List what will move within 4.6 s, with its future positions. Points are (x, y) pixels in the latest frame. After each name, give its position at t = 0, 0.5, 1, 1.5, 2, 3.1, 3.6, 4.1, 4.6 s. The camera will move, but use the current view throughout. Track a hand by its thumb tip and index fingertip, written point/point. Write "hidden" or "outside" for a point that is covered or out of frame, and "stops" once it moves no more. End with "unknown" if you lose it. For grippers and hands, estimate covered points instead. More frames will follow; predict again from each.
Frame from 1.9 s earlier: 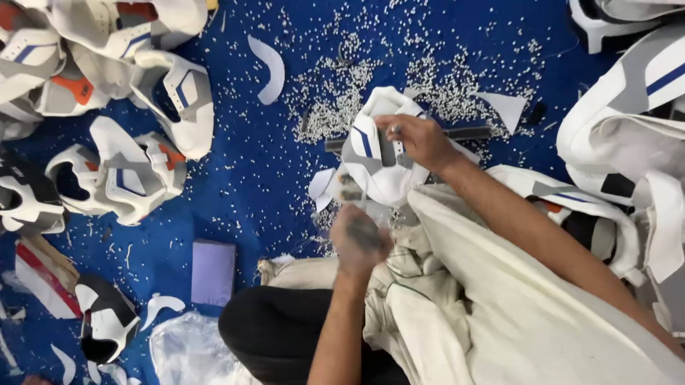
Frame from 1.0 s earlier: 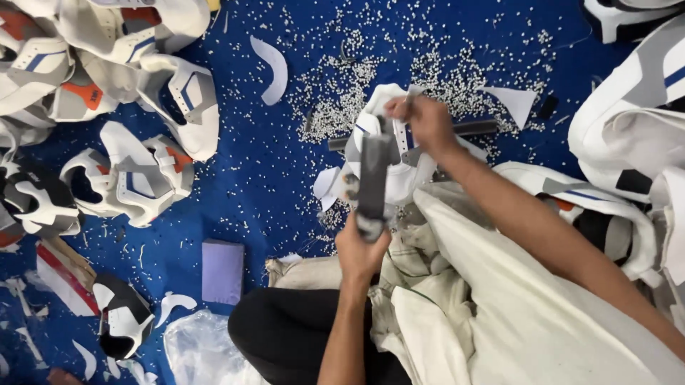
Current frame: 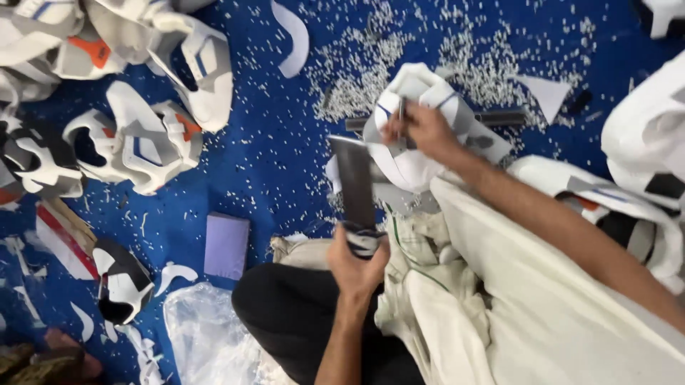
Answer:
flat metal striking bar with wrapped handle: (356, 195) (369, 193) (354, 185) (340, 184) (326, 185) (348, 289) stops
thin metal hole punch: (402, 118) (399, 119) (399, 101) (400, 88) (402, 82) outside (643, 131) hidden hidden
white and grey shoe upper with blue stripes: (415, 130) (415, 130) (415, 130) (415, 130) (415, 130) outside hidden hidden hidden
white and grey shoe upper with blue stripes: hidden hidden hidden hidden hidden outside (548, 26) (394, 110) (407, 138)
left hand: (387, 236)/(365, 228) (390, 227)/(370, 224) (385, 225)/(366, 217) (381, 223)/(361, 219) (377, 231)/(352, 228) (259, 79)/(246, 68) (380, 215)/(358, 163) (352, 113)/(350, 94) (387, 195)/(403, 174)
right hand: (399, 133)/(394, 136) (396, 124)/(387, 123) (393, 106)/(388, 109) (395, 88)/(390, 91) (396, 78)/(392, 80) outside (637, 112)/(623, 98) (412, 108)/(412, 77) (447, 180)/(426, 162)

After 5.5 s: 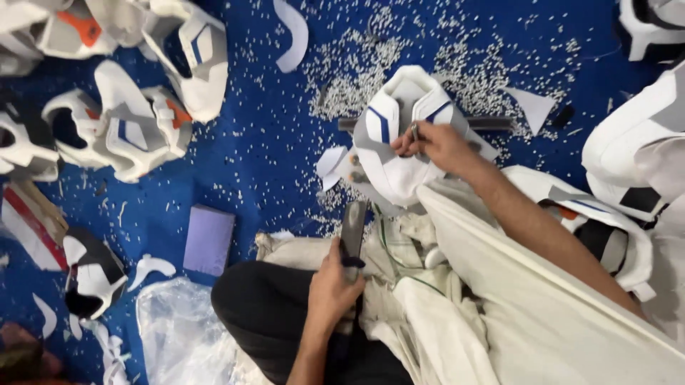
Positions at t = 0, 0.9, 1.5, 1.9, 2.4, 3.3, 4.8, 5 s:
flat metal striking bar with wrapped handle: (351, 246) (359, 200) (389, 180) (397, 174) (397, 175) (360, 296) (287, 348) (369, 197)
thin metal hole punch: (415, 136) (422, 128) (428, 123) (420, 129) (428, 120) (425, 107) (391, 119) (385, 147)
left hand: (363, 276)/(333, 232) (386, 247)/(356, 246) (403, 231)/(380, 227) (402, 217)/(379, 211) (400, 217)/(379, 211) (410, 231)/(376, 206) (362, 313)/(315, 287) (381, 231)/(364, 229)
right hand: (413, 144)/(408, 145) (418, 128)/(414, 131) (419, 125)/(412, 124) (421, 137)/(413, 135) (419, 125)/(412, 118) (421, 109)/(415, 109) (390, 127)/(383, 131) (392, 147)/(377, 141)

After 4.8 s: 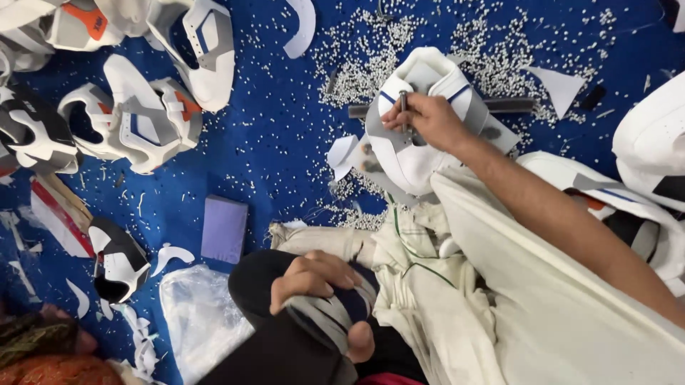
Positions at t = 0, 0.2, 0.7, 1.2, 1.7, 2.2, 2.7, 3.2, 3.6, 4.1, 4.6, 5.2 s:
flat metal striking bar with wrapped handle: (289, 353) (380, 192) (384, 179) (385, 168) (374, 188) (304, 347) (348, 257) (365, 262) (365, 262) (365, 262) (365, 262) (365, 231)
thin metal hole punch: (404, 110) (397, 139) (396, 131) (395, 122) (395, 114) (408, 84) (473, 67) (582, 107) outside hidden hidden (428, 118)
white and grey shoe upper with blue stripes: (420, 122) (420, 122) (420, 122) (420, 122) (420, 122) (420, 122) (420, 122) outside hidden hidden hidden hidden
white and grey shoe upper with blue stripes: hidden hidden hidden hidden hidden hidden hidden outside outside (404, 157) (421, 141) (425, 123)
left hand: (370, 312)/(324, 284) (393, 226)/(376, 224) (395, 213)/(373, 212) (390, 211)/(374, 205) (398, 206)/(375, 197) (388, 281)/(341, 249) (346, 259)/(322, 247) (281, 33)/(279, 42) (428, 255)/(413, 215) (364, 153)/(369, 124) (398, 193)/(416, 172) (377, 266)/(353, 219)
right hand: (403, 118)/(396, 122) (404, 139)/(389, 133) (405, 133)/(390, 129) (405, 126)/(390, 119) (396, 113)/(391, 105) (397, 91)/(401, 92) (479, 48)/(465, 48) outside outside (432, 127)/(463, 54) (462, 190)/(437, 166) (420, 123)/(419, 125)

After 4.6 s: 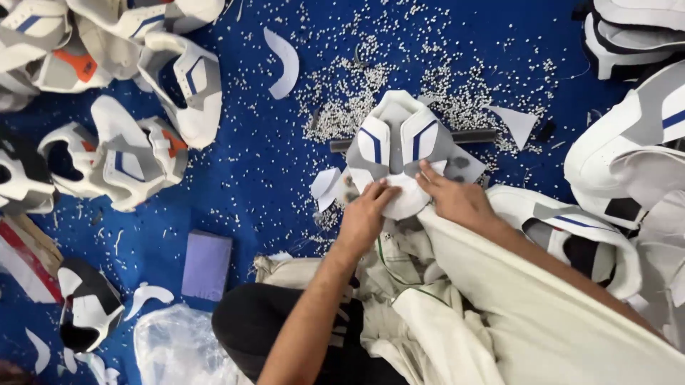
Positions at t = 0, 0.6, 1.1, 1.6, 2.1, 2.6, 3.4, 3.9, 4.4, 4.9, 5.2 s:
flat metal striking bar with wrapped handle: (342, 315) (349, 247) (351, 229) (370, 200) (326, 338) (326, 288) (370, 186) (364, 189) (368, 191) (299, 370) (360, 198)
thin metal hole punch: hidden (404, 132) (401, 145) (422, 118) (407, 138) (406, 126) (418, 98) (420, 91) (435, 88) (382, 132) (385, 147)
left hand: (380, 206)/(396, 185) (364, 280)/(337, 234) (373, 282)/(331, 228) (390, 236)/(369, 231) (392, 265)/(363, 253) (389, 254)/(362, 244) (396, 231)/(372, 226) (391, 236)/(366, 227) (388, 229)/(367, 222) (372, 330)/(327, 298) (380, 238)/(361, 227)
right hand: (442, 200)/(417, 178) (397, 138)/(396, 140) (401, 149)/(384, 140) (417, 115)/(412, 122) (407, 147)/(395, 143) (402, 128)/(397, 135) (417, 90)/(412, 98) (418, 81)/(412, 91) (434, 81)/(433, 85) (382, 138)/(376, 141) (386, 151)/(377, 151)

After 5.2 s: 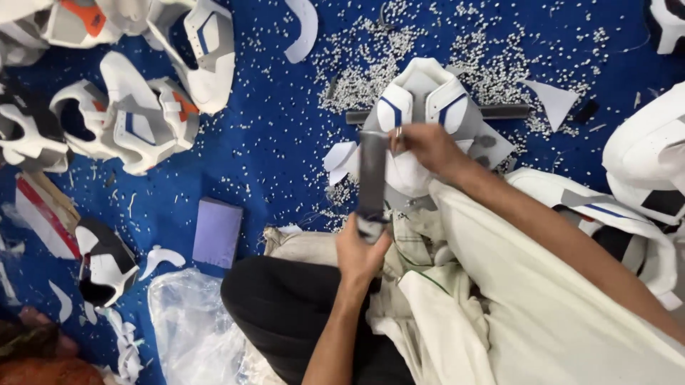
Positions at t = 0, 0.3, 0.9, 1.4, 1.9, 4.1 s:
flat metal striking bar with wrapped handle: (371, 187) (276, 335) (382, 189) (380, 176) (378, 170) (351, 276)
thin metal hole punch: (398, 137) (398, 118) hidden hidden hidden hidden
left hand: (389, 229)/(370, 217) (376, 268)/(332, 255) (390, 227)/(370, 216) (387, 216)/(368, 209) (382, 211)/(366, 207) (399, 215)/(391, 193)
right hand: (400, 141)/(390, 141) (396, 125)/(385, 125) (400, 140)/(387, 136) (397, 133)/(387, 129) (403, 121)/(387, 116) unknown

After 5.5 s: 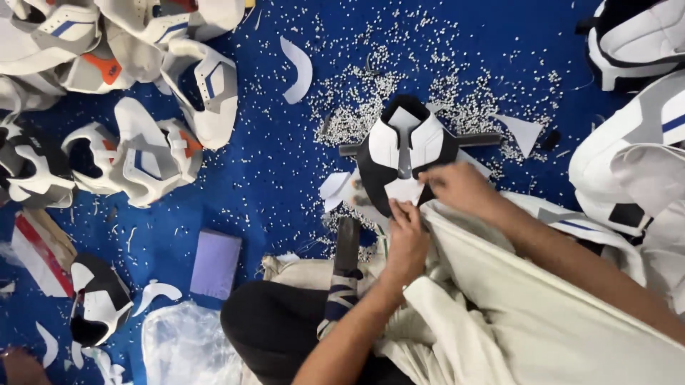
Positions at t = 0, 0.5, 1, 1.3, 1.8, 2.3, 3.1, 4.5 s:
flat metal striking bar with wrapped handle: (342, 276) (359, 248) (336, 218) (406, 193) (352, 287) (409, 191) (418, 183) (375, 191)
thin metal hole punch: hidden (416, 153) (412, 164) (415, 161) (416, 148) (418, 139) (426, 140) (393, 152)
left hand: (414, 224)/(410, 207) (363, 290)/(333, 254) (385, 304)/(346, 255) (400, 252)/(381, 239) (393, 274)/(361, 266) (402, 256)/(376, 250) (399, 241)/(379, 231) (380, 254)/(359, 251)
right hand: (434, 183)/(422, 175) (410, 159)/(409, 160) (410, 167)/(397, 159) (414, 168)/(402, 162) (412, 150)/(408, 153) (416, 137)/(410, 139) (424, 143)/(414, 139) (392, 148)/(387, 148)

